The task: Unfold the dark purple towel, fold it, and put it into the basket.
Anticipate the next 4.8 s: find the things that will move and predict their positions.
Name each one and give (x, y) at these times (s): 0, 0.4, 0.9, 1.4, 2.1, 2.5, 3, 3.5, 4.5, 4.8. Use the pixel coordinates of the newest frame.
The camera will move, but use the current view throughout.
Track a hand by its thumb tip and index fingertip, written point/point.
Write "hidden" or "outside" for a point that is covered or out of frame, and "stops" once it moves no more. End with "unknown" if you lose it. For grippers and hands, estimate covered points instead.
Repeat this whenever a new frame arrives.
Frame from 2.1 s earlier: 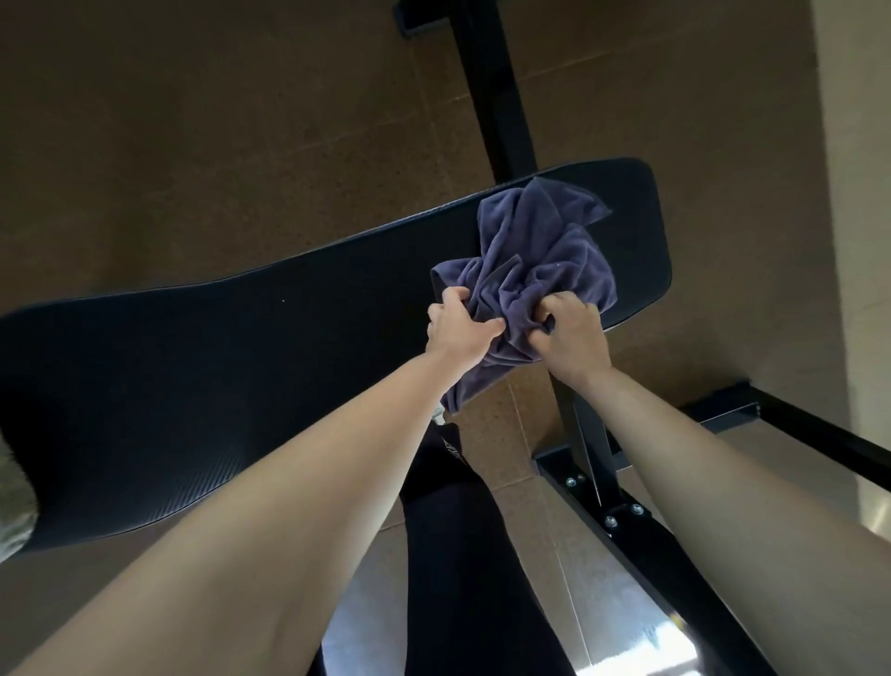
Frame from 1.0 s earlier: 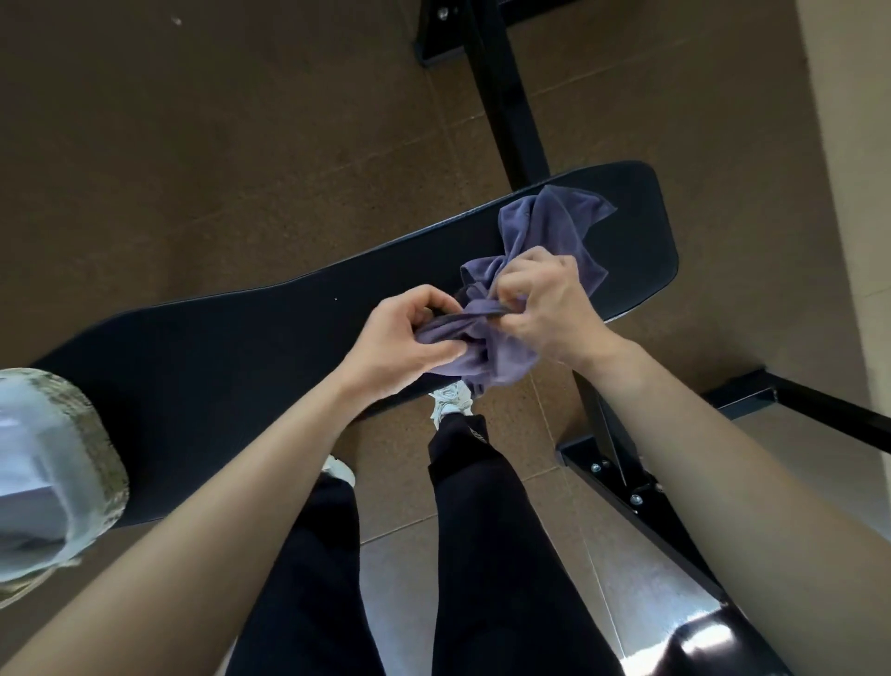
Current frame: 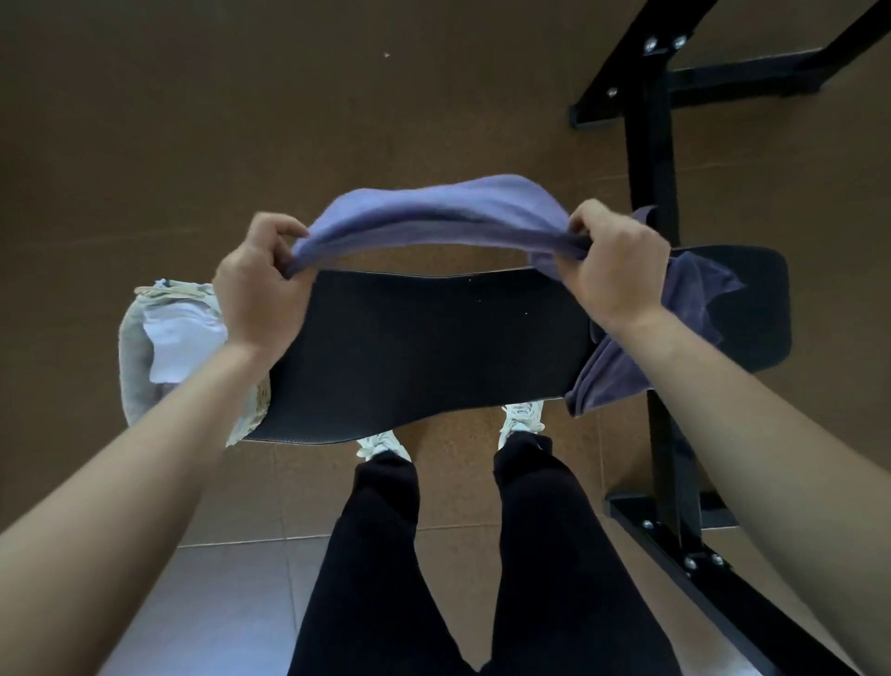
dark purple towel: (439, 216) (427, 342) (426, 340) (449, 334) (452, 335) (440, 341) (441, 342) (442, 342) (368, 368) (361, 367)
left hand: (309, 256)/(301, 238) (352, 437)/(349, 411) (430, 381)/(420, 337) (417, 380)/(409, 342) (412, 375)/(399, 340) (560, 360)/(549, 348) (577, 368)/(584, 367) (539, 388)/(544, 393) (352, 446)/(350, 439) (349, 447)/(350, 446)
right hand: (563, 235)/(576, 234) (519, 422)/(516, 393) (549, 302)/(557, 302) (587, 250)/(590, 248) (577, 373)/(587, 366) (554, 379)/(552, 345) (566, 303)/(569, 312) (575, 282)/(571, 291) (338, 316)/(334, 294) (330, 307)/(333, 307)

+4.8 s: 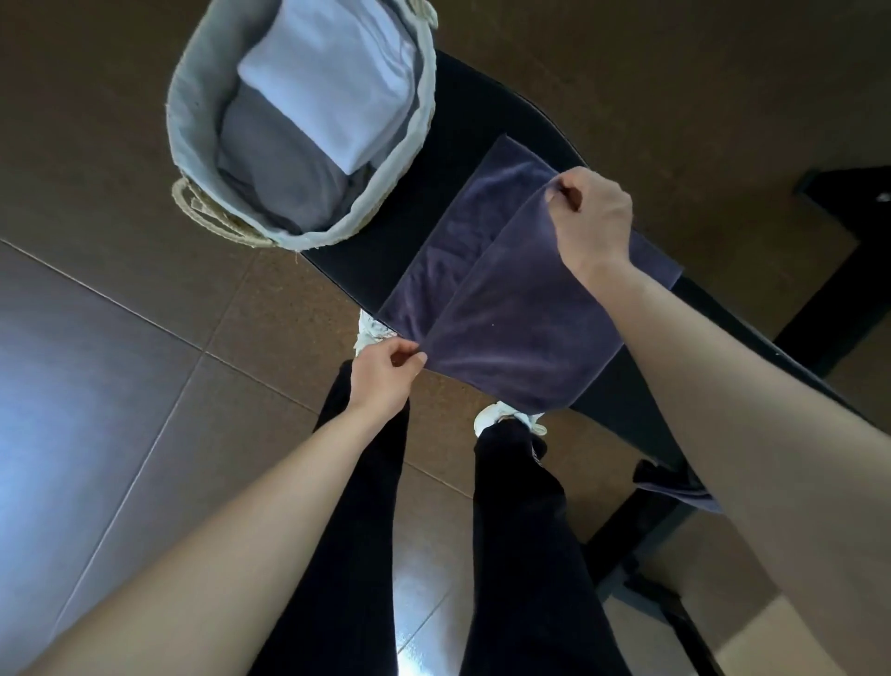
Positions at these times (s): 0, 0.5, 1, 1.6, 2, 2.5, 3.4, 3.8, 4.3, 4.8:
dark purple towel: (518, 286) (497, 276) (486, 273) (504, 274) (517, 272) (524, 282) (550, 290) (566, 283) (561, 278) (597, 285)
left hand: (421, 355)/(418, 352) (396, 358)/(396, 356) (373, 313)/(368, 311) (387, 301)/(378, 300) (398, 301)/(383, 282) (519, 157)/(512, 124) (552, 168)/(553, 161) (541, 151)/(519, 130) (440, 315)/(423, 321) (503, 359)/(492, 354)
right hand: (555, 190)/(550, 192) (542, 130)/(547, 138) (507, 128)/(499, 125) (592, 245)/(589, 238) (634, 242)/(642, 226) (646, 280)/(645, 271) (684, 294)/(678, 286) (669, 288)/(687, 282) (591, 390)/(601, 385) (545, 322)/(540, 319)

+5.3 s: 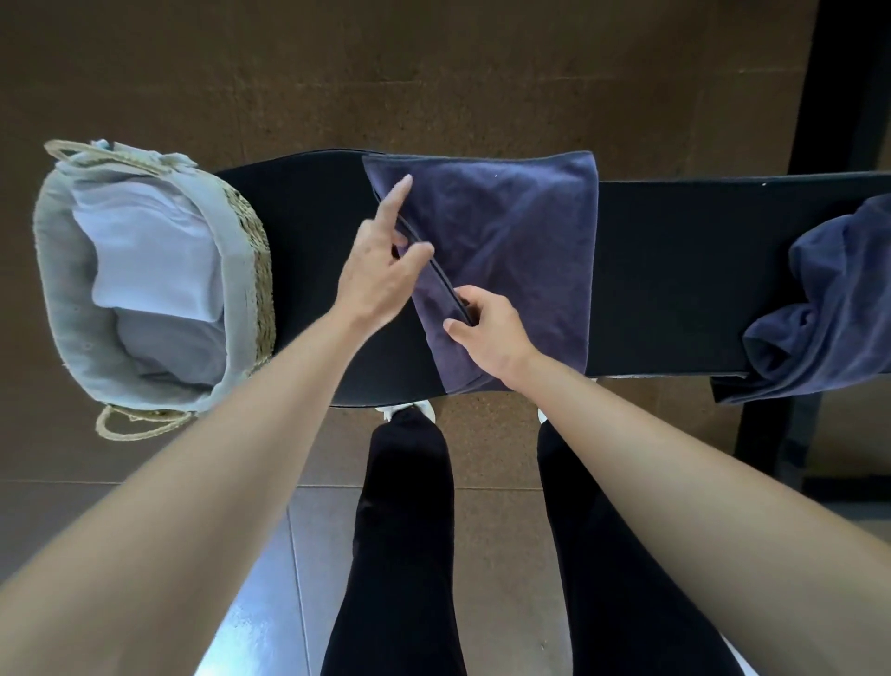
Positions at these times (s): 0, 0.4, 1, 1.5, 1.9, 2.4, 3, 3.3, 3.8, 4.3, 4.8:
dark purple towel: (501, 258) (514, 263) (547, 283) (538, 269) (541, 277) (544, 306) (546, 271) (543, 267) (538, 274) (569, 277) (555, 299)
left hand: (423, 245)/(411, 185) (456, 204)/(460, 187) (618, 224)/(614, 188) (498, 315)/(465, 300) (489, 343)/(497, 355) (499, 401)/(501, 386) (504, 276)/(506, 280) (486, 244)/(452, 229) (522, 287)/(503, 283) (555, 263)/(508, 211) (537, 301)/(510, 296)
right hand: (446, 320)/(445, 304) (492, 340)/(496, 345) (577, 357)/(586, 357) (578, 331)/(587, 329) (571, 356)/(586, 369) (586, 394)/(613, 337) (620, 236)/(585, 252) (604, 231)/(629, 199) (554, 280)/(551, 201) (602, 297)/(642, 288) (565, 312)/(572, 306)

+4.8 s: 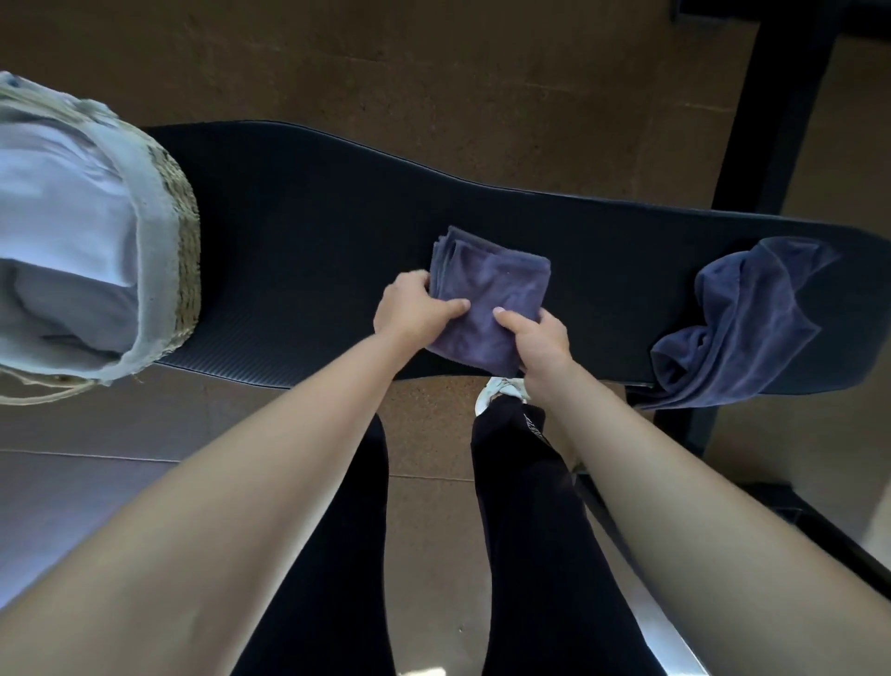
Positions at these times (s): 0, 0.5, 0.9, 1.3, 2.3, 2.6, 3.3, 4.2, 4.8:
dark purple towel: (486, 300) (339, 322) (93, 315) outside (15, 293) (74, 282) (70, 287) (77, 300) (77, 300)
left hand: (468, 300)/(445, 292) (326, 364)/(315, 342) (65, 344)/(41, 310) outside (79, 338)/(1, 283) (136, 336)/(28, 283) (137, 343)/(7, 230) (371, 334)/(386, 329) (619, 364)/(624, 361)
right hand: (493, 313)/(502, 308) (351, 331)/(357, 244) (144, 309)/(128, 278) outside (74, 305)/outside (94, 289)/(31, 202) (136, 290)/(25, 233) (497, 354)/(486, 324) (709, 361)/(738, 347)

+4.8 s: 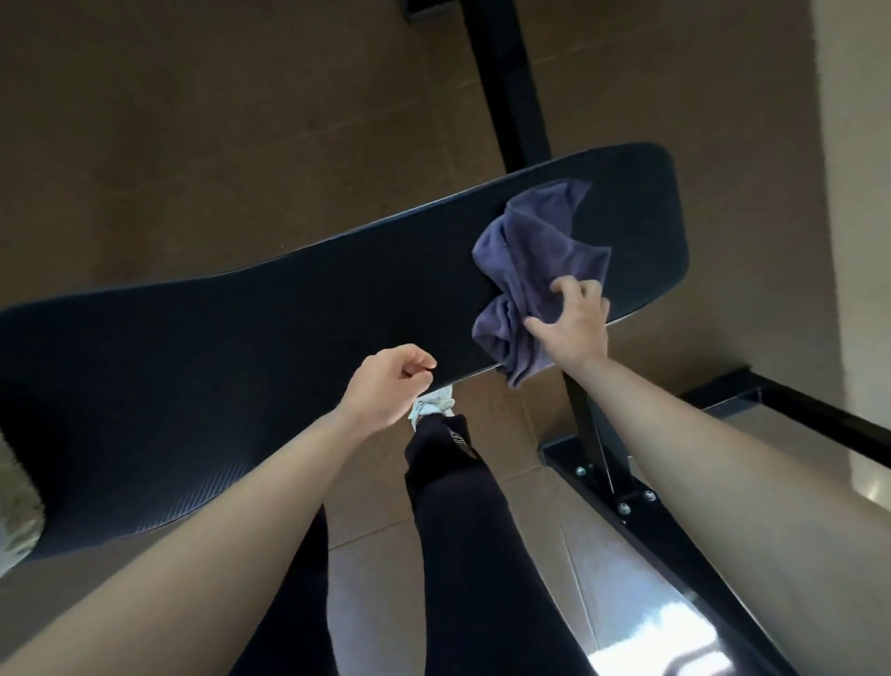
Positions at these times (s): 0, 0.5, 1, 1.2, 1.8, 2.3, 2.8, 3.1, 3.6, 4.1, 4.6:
dark purple towel: (536, 276) (546, 289) (532, 376) (498, 387) hidden outside (205, 370) (219, 366) (227, 368) (238, 366) (226, 380)
left hand: (425, 373)/(434, 365) (510, 280)/(520, 223) (462, 333)/(462, 330) (403, 294)/(390, 302) outside outside (202, 463)/(186, 454) (234, 436)/(220, 406) (241, 463)/(222, 436) (297, 472)/(285, 439) (302, 471)/(308, 467)
right hand: (527, 323)/(549, 297) (523, 335)/(526, 332) (498, 338)/(516, 341) (478, 294)/(496, 302) (356, 139)/(368, 154) (383, 249)/(380, 250) (382, 393)/(384, 381) (394, 368)/(388, 339) (414, 362)/(419, 334) (466, 360)/(485, 358) (435, 368)/(442, 344)

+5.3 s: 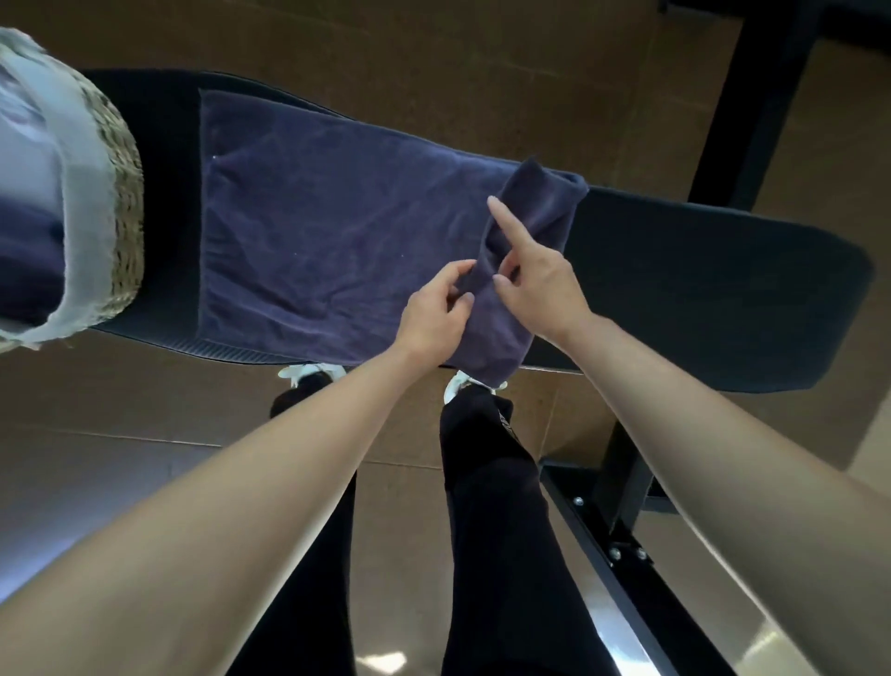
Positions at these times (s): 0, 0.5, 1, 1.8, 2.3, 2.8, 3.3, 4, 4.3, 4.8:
dark purple towel: (383, 244) (351, 231) (304, 248) (275, 241) (293, 226) (321, 231) (357, 261) (360, 250) (363, 252) (393, 260)
left hand: (467, 297)/(476, 269) (413, 305)/(418, 318) (278, 369)/(276, 369) (192, 329)/(177, 326) (211, 323)/(200, 328) (196, 307)/(206, 334) (279, 362)/(253, 362) (280, 315)/(309, 309) (258, 208)/(233, 226) (343, 203)/(332, 200)
right hand: (499, 274)/(496, 200) (507, 189)/(505, 181) (299, 134)/(310, 136) (231, 112)/(222, 97) (357, 199)/(370, 158) (418, 322)/(421, 321) (469, 323)/(477, 323) (274, 304)/(298, 303) (305, 334)/(312, 329) (392, 350)/(394, 353)

